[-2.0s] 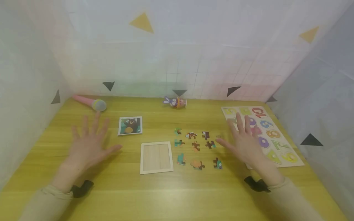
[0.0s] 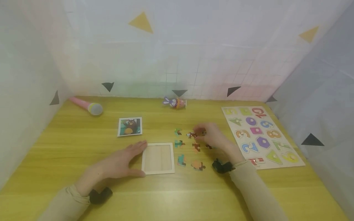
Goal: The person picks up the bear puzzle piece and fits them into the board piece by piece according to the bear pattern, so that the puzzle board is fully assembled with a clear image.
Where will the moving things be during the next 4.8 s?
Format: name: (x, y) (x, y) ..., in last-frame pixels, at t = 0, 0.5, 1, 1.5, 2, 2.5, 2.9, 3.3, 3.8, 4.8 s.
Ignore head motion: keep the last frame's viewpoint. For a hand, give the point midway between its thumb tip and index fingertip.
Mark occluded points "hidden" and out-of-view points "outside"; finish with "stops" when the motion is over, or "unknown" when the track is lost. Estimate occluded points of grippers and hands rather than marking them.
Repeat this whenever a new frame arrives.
light green corner puzzle piece: (178, 132) (178, 132) (178, 132) (177, 132) (177, 133) (174, 135) (168, 138) (157, 145) (151, 149) (150, 149)
right hand: (197, 135) (196, 134) (184, 131) (183, 132) (183, 132) (180, 134) (174, 137) (163, 142) (158, 148) (155, 148)

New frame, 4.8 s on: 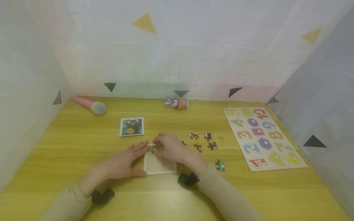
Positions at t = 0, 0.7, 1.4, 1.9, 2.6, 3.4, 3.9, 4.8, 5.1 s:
right hand: (157, 149) (160, 149) (159, 150) (163, 146) (195, 133) (199, 136) stops

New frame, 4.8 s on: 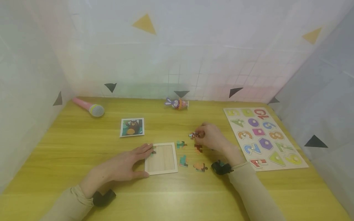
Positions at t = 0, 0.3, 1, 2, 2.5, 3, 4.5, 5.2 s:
bear face puzzle piece: (194, 135) (194, 135) (169, 145) (161, 148) stops
right hand: (198, 137) (198, 136) (172, 146) (166, 149) (165, 150) (166, 149) (168, 150) (183, 144)

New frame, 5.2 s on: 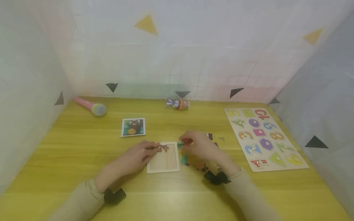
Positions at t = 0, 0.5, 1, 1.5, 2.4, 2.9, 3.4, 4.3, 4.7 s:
dark brown and white corner puzzle piece: (209, 136) (209, 136) (209, 136) (209, 136) (210, 136) (211, 135) (211, 135) (198, 135) (179, 139)
right hand: (184, 144) (205, 137) (217, 132) (213, 137) (214, 137) (214, 137) (215, 137) (201, 136) (181, 143)

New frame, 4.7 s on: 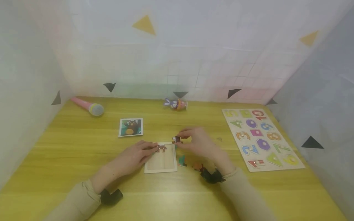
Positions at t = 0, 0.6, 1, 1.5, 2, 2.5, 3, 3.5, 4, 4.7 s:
dark brown and white corner puzzle piece: (176, 139) (169, 147) stops
left hand: (159, 152) (159, 152) (159, 152) (159, 152) (166, 155) (167, 155) (164, 158) (155, 159) stops
right hand: (179, 143) (172, 150) (171, 149) (171, 150) (171, 150) (172, 151) (179, 145) (192, 142) (186, 146) (188, 147)

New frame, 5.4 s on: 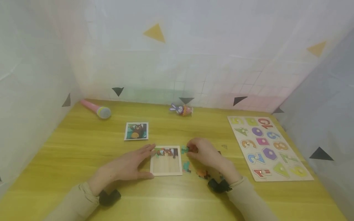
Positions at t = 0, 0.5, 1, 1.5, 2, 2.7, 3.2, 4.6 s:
teal and green edge puzzle piece: (185, 150) (186, 151) (182, 151) (161, 156) (157, 158) stops
right hand: (191, 151) (191, 153) (186, 153) (167, 159) (163, 162) stops

